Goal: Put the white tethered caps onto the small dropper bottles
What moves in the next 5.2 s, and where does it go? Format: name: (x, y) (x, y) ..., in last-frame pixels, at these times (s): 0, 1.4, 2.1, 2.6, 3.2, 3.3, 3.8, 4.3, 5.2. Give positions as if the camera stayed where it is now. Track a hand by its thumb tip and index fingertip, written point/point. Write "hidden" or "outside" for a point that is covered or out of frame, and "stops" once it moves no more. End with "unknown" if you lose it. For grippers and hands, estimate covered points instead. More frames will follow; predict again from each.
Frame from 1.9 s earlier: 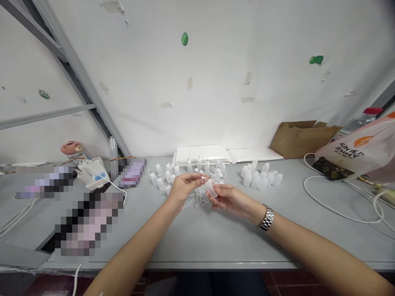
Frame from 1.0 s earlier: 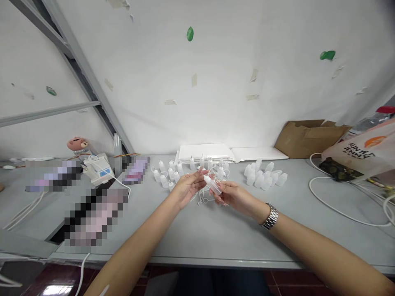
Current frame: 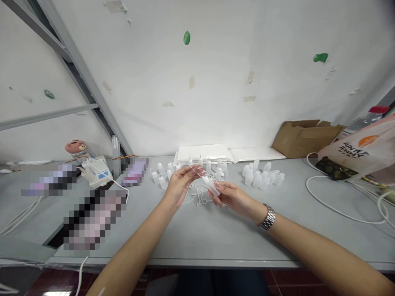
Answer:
small translucent dropper bottle: (211, 186) (211, 185) (211, 186) (224, 168) (234, 153) (234, 156) (234, 160) hidden hidden
white tethered cap: (202, 173) (203, 176) (204, 178) (222, 158) (233, 147) (234, 150) (233, 154) hidden hidden
left hand: (196, 169)/(198, 167) (197, 170)/(201, 173) (201, 174)/(205, 175) (200, 172)/(203, 169) (190, 184)/(197, 176) (191, 182)/(195, 173) (191, 188)/(199, 177) (193, 187)/(198, 188) (200, 188)/(201, 191)
right hand: (215, 184)/(211, 197) (214, 181)/(211, 194) (213, 182)/(211, 194) (227, 167)/(223, 175) (230, 155)/(235, 156) (231, 158)/(236, 159) (232, 162)/(236, 161) (227, 164)/(223, 163) (228, 166)/(225, 162)

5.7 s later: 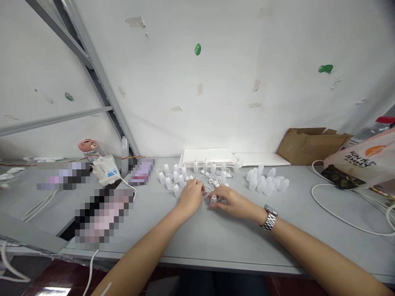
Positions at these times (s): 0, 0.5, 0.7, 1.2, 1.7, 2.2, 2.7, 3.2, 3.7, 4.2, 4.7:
small translucent dropper bottle: (214, 200) (221, 191) (219, 188) (217, 185) (216, 185) (216, 185) (214, 191) (217, 186) stops
left hand: (203, 191)/(204, 191) (206, 182)/(208, 184) (209, 180)/(210, 182) (211, 178)/(207, 180) (211, 179)/(207, 181) (211, 180)/(208, 182) (210, 181)/(209, 183) (211, 181)/(208, 182) (212, 180)/(210, 177) (210, 179)/(208, 180) (213, 183)/(213, 179)
right hand: (213, 206)/(208, 201) (218, 191)/(214, 188) (218, 189)/(215, 184) (216, 191)/(217, 190) (216, 189)/(215, 186) (216, 189)/(215, 187) (213, 194)/(214, 194) (215, 189)/(217, 191) (216, 190)/(216, 188) (215, 192)/(217, 193) (214, 191)/(215, 188)

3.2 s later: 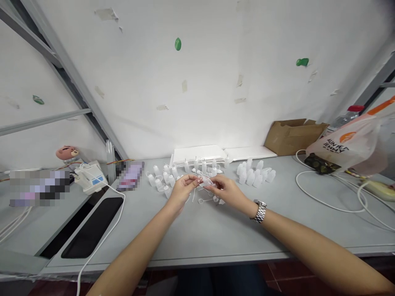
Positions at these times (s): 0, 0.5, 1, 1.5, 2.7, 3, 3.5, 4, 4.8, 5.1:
small translucent dropper bottle: (208, 183) (208, 183) (208, 185) (208, 185) (208, 185) (212, 176) (216, 167) (213, 172) (210, 180) (210, 180)
white tethered cap: (200, 179) (200, 179) (199, 180) (201, 179) (203, 179) (207, 168) (215, 158) (211, 166) (200, 177) (200, 178)
left hand: (201, 179)/(199, 180) (202, 178)/(201, 175) (201, 176)/(199, 178) (203, 180)/(204, 177) (206, 182)/(208, 177) (197, 174)/(203, 174) (213, 198)/(219, 197) (208, 192)/(209, 190) (200, 176)/(202, 173) (201, 180)/(201, 173)
right hand: (206, 186)/(208, 188) (207, 187)/(207, 186) (206, 189)/(209, 190) (206, 188)/(207, 186) (207, 188)/(207, 193) (212, 178)/(209, 180) (215, 173)/(212, 174) (212, 175)/(212, 180) (212, 177)/(215, 191) (212, 176)/(215, 189)

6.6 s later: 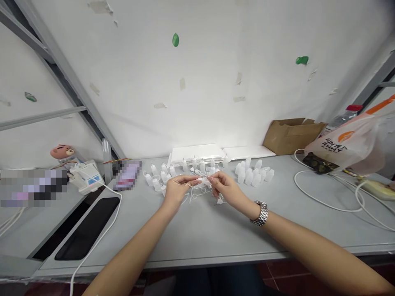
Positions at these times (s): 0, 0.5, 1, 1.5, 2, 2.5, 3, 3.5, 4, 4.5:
small translucent dropper bottle: (207, 182) (209, 181) (209, 180) (210, 184) (209, 180) (207, 182) (205, 185) (204, 186) (204, 185) (212, 171)
white tethered cap: (199, 179) (202, 179) (200, 176) (203, 179) (201, 176) (200, 176) (197, 175) (195, 175) (197, 177) (205, 168)
left hand: (200, 181)/(199, 178) (202, 182)/(202, 177) (198, 177)/(198, 174) (202, 181)/(201, 178) (198, 178)/(198, 175) (199, 177)/(199, 172) (197, 177)/(195, 170) (196, 176)/(195, 172) (196, 176)/(195, 174) (196, 173)/(199, 175)
right hand: (210, 177)/(211, 182) (213, 172)/(217, 186) (209, 178)/(207, 181) (211, 174)/(212, 191) (207, 180)/(210, 186) (209, 176)/(212, 195) (207, 179)/(206, 197) (205, 183)/(205, 195) (205, 186)/(206, 193) (213, 172)/(212, 172)

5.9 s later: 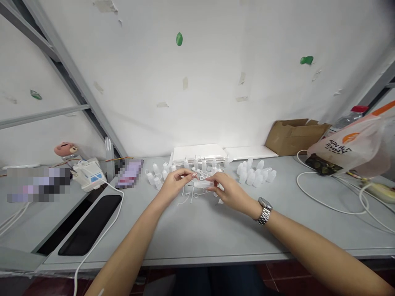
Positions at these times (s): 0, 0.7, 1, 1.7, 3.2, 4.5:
left hand: (195, 174)/(196, 177) (189, 171)/(189, 172) (189, 171)/(190, 173) (190, 173)/(190, 173) (192, 172)/(194, 172) (195, 175)/(195, 174)

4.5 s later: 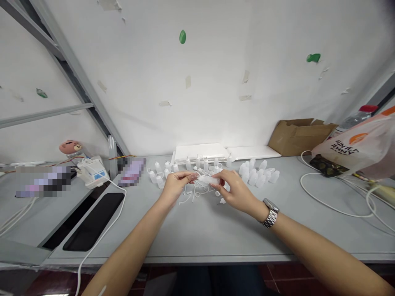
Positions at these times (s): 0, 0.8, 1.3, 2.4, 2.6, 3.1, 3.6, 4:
small translucent dropper bottle: (209, 179) (213, 176) (209, 177) (239, 147) (236, 153) (231, 160) (230, 163) (230, 164)
white tethered cap: (198, 176) (203, 174) (199, 175) (235, 141) (234, 147) (231, 155) stops
left hand: (197, 174)/(197, 173) (193, 167)/(197, 177) (196, 172)/(197, 179) (199, 181)/(200, 182) (198, 182)/(200, 183) (206, 191)/(210, 188) (203, 189)/(206, 189) (203, 189)/(205, 190)
right hand: (213, 184)/(211, 180) (214, 179)/(213, 179) (213, 180)/(213, 180) (236, 148)/(238, 149) (232, 153)/(237, 155) (231, 162)/(236, 164) (230, 165)/(232, 166) (233, 164)/(235, 161)

